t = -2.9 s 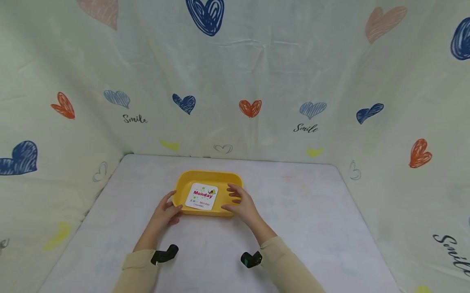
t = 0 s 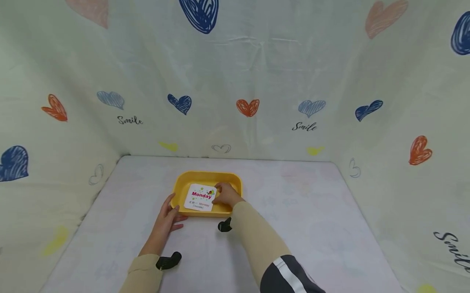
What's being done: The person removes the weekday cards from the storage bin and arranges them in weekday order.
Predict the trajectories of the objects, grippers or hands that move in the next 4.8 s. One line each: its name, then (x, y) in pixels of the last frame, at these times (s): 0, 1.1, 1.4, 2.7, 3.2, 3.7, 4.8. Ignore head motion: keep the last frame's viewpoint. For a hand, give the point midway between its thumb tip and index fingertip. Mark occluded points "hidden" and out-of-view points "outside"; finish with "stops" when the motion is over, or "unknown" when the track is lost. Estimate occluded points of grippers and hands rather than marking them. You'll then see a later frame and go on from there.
Monday card: (201, 198) (201, 197) (201, 197) (227, 189) (249, 184) (266, 176) (275, 180)
yellow plastic storage bin: (208, 195) (208, 195) (208, 194) (215, 193) (225, 191) (230, 191) (229, 190)
left hand: (172, 201) (172, 201) (172, 201) (179, 198) (191, 198) (198, 197) (198, 197)
right hand: (210, 197) (211, 193) (212, 190) (234, 182) (254, 179) (272, 173) (284, 178)

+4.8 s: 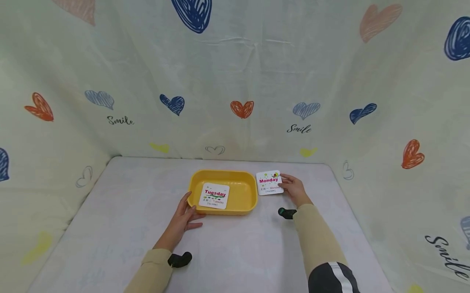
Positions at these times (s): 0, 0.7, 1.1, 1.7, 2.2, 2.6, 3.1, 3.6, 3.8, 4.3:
right hand: (279, 180) (280, 183) (283, 181) (264, 175) (239, 182) (226, 188) (222, 194) stops

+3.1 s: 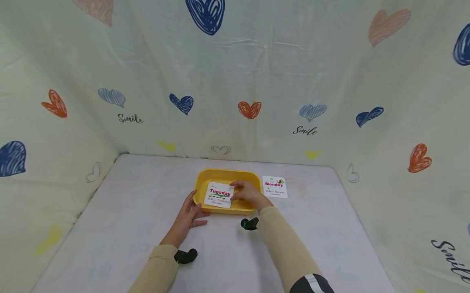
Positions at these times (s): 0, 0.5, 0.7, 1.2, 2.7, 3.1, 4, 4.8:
Tuesday card: (220, 195) (219, 195) (219, 195) (220, 195) (224, 194) (226, 190) (245, 181) (265, 183)
right hand: (227, 193) (227, 193) (228, 193) (228, 193) (232, 191) (234, 185) (253, 177) (277, 180)

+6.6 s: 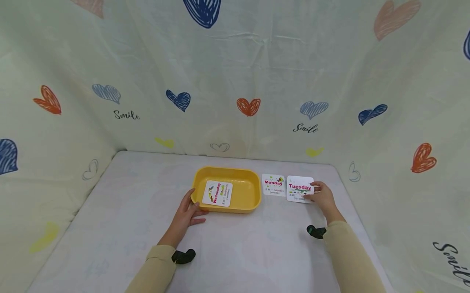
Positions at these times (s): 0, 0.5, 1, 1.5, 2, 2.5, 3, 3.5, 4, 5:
right hand: (308, 191) (308, 193) (307, 192) (307, 191) (308, 191) (309, 191) (311, 190) (299, 185) (277, 183) (235, 185)

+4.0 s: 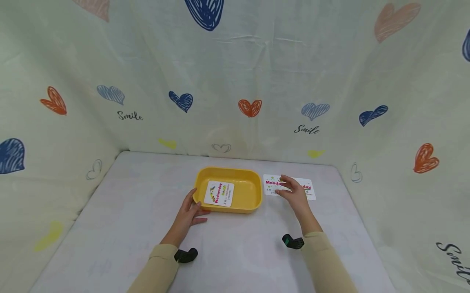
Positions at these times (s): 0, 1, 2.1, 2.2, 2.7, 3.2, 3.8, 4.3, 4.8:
right hand: (278, 184) (237, 186) (224, 190) (223, 190) (224, 191) (226, 191) stops

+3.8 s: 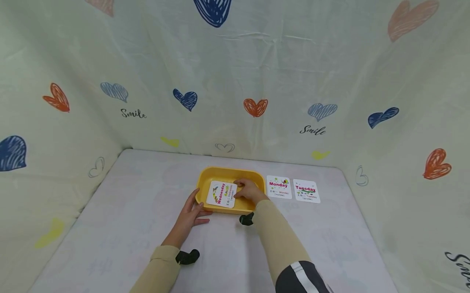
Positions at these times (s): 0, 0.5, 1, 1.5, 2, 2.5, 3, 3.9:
Wednesday card: (222, 195) (222, 193) (223, 194) (224, 194) (229, 182) (246, 180) (266, 184) (303, 199)
right hand: (231, 191) (232, 191) (232, 190) (234, 188) (243, 180) (261, 183) (282, 189) (315, 204)

